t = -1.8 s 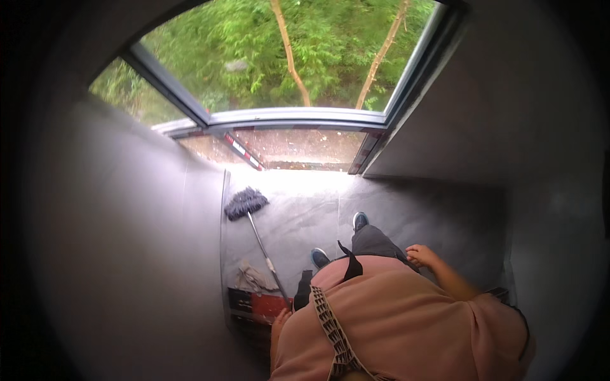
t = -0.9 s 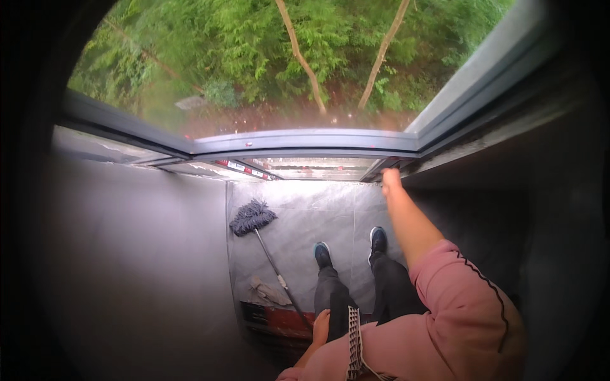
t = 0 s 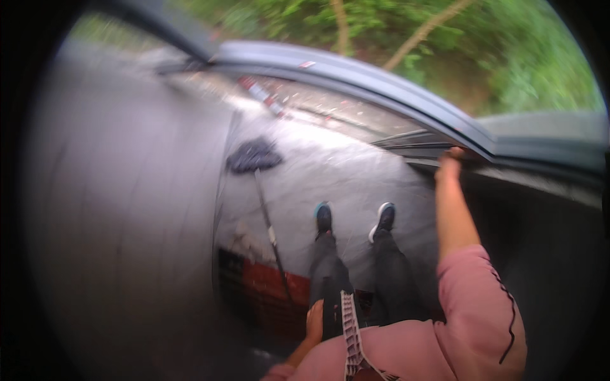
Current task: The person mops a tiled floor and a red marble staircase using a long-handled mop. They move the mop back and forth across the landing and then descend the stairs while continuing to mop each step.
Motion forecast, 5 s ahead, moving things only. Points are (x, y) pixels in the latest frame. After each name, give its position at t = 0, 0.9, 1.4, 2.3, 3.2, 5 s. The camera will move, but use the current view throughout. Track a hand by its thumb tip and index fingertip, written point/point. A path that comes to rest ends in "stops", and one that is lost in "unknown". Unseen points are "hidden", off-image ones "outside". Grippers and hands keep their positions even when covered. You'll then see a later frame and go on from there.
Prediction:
long-handled mop with grey head: (268, 222) (268, 222) (268, 222) (268, 222) (308, 220) (383, 249)
sliding glass window panel with taped frame: (348, 119) (338, 94) (310, 98) (267, 53) stops
left hand: (326, 306)/(327, 300) (342, 323)/(342, 315) (336, 325)/(335, 315) (319, 307)/(318, 302) (317, 255)/(316, 252) (189, 337)/(187, 330)
right hand: (456, 150)/(457, 149) (415, 107)/(416, 106) (373, 102)/(374, 85) (388, 269)/(384, 261) (386, 267)/(382, 261) (353, 244)/(353, 253)

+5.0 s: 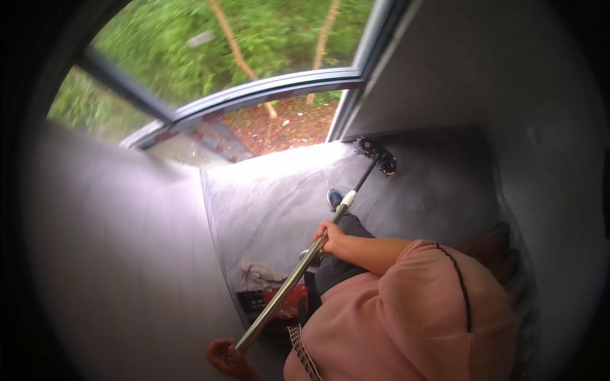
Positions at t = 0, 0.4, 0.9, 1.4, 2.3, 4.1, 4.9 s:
long-handled mop with grey head: (341, 210) (413, 161) (359, 142) (265, 125) (357, 176) (234, 154) (213, 184)
left hand: (225, 343)/(222, 340) (328, 202)/(326, 201) (278, 130)/(275, 125) (254, 158)/(253, 160) (271, 220)/(268, 221) (103, 299)/(107, 298) (225, 224)/(220, 222)
right hand: (321, 223)/(324, 228) (397, 171)/(397, 174) (336, 158)/(336, 158) (257, 125)/(257, 129) (345, 199)/(347, 202) (225, 180)/(227, 185) (220, 194)/(227, 197)

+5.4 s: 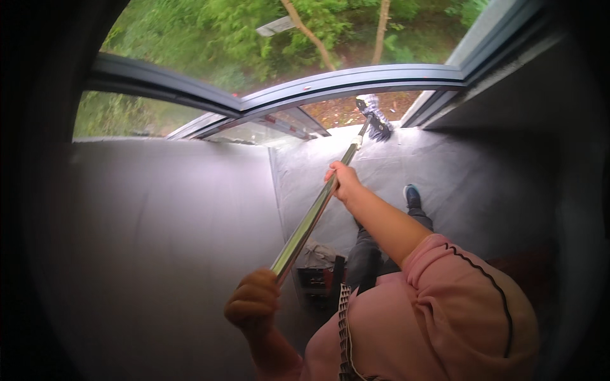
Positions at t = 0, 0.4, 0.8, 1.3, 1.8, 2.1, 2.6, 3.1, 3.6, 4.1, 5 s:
long-handled mop with grey head: (343, 163) (361, 205) (397, 164) (411, 136) (418, 219) (404, 234) (360, 149) (389, 177) (372, 220) (345, 130) (413, 203)
left hand: (274, 308)/(268, 312) outside (384, 289)/(372, 297) outside (277, 251)/(278, 238) (316, 227)/(319, 224) (263, 259)/(246, 260) (128, 205)/(133, 191) (284, 190)/(289, 185) (247, 232)/(247, 225) (363, 165)/(363, 162)
right hand: (332, 165)/(332, 169) (335, 213)/(334, 217) (371, 164)/(373, 167) (355, 159)/(353, 162) (403, 216)/(403, 219) (399, 225)/(398, 228) (325, 135)/(325, 138) (332, 156)/(328, 162) (357, 207)/(356, 208) (322, 104)/(320, 112) (389, 183)/(389, 184)

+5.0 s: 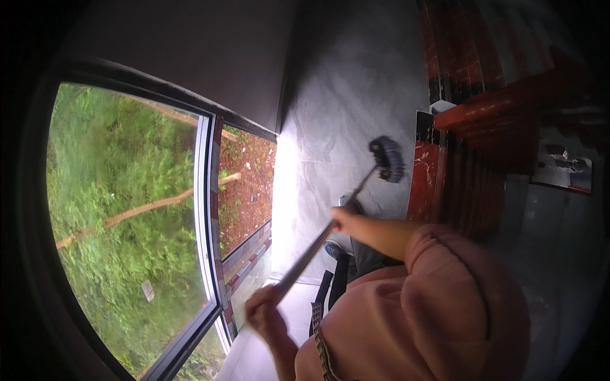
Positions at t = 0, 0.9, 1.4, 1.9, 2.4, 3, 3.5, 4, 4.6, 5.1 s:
long-handled mop with grey head: (338, 217) (270, 308) (391, 245) (430, 135) (409, 36) (412, 4) outside outside outside outside
left hand: (267, 304)/(266, 301) outside outside (376, 282)/(372, 206) outside outside outside unknown
right hand: (327, 216)/(329, 217) (273, 287)/(275, 291) (362, 217)/(362, 220) (384, 143)/(382, 146) (377, 70)/(374, 72) (395, 32)/(393, 33) outside outside outside outside

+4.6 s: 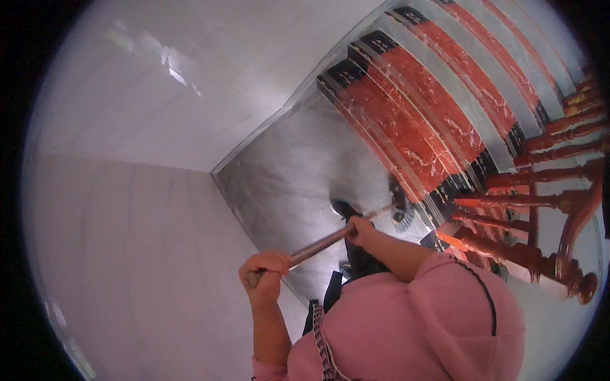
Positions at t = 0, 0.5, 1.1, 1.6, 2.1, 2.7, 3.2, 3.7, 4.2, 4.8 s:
long-handled mop with grey head: (356, 226) (282, 147) (240, 257) (299, 211) (263, 119) (219, 162) (243, 149) (248, 155) (198, 209) (266, 152)
left hand: (278, 271)/(277, 271) (220, 214)/(220, 212) (228, 379)/outside (214, 302)/(213, 299) (194, 148)/(192, 143) (166, 223)/(166, 228) (165, 249)/(169, 252) (192, 219)/(189, 217) (169, 303)/(178, 303) (224, 234)/(221, 229)
right hand: (349, 220)/(351, 222) (275, 166)/(279, 168) (251, 266)/(256, 268) (314, 212)/(319, 215) (286, 133)/(288, 135) (231, 194)/(233, 195) (251, 175)/(251, 177) (262, 174)/(264, 175) (212, 238)/(215, 239) (278, 171)/(282, 173)

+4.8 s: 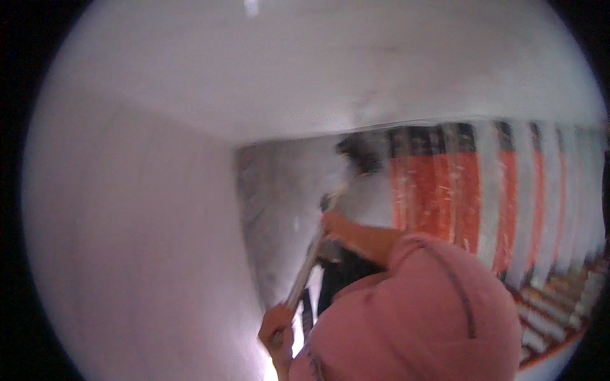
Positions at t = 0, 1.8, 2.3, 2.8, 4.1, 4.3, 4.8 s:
long-handled mop with grey head: (327, 215) (504, 215) (531, 244) (524, 142) (523, 218) (532, 165) (519, 200)
right hand: (311, 217)/(313, 220) (498, 212)/(505, 201) (505, 230)/(512, 228) (479, 122)/(484, 117) (483, 198)/(488, 194) (481, 134)/(486, 127) (493, 165)/(495, 160)

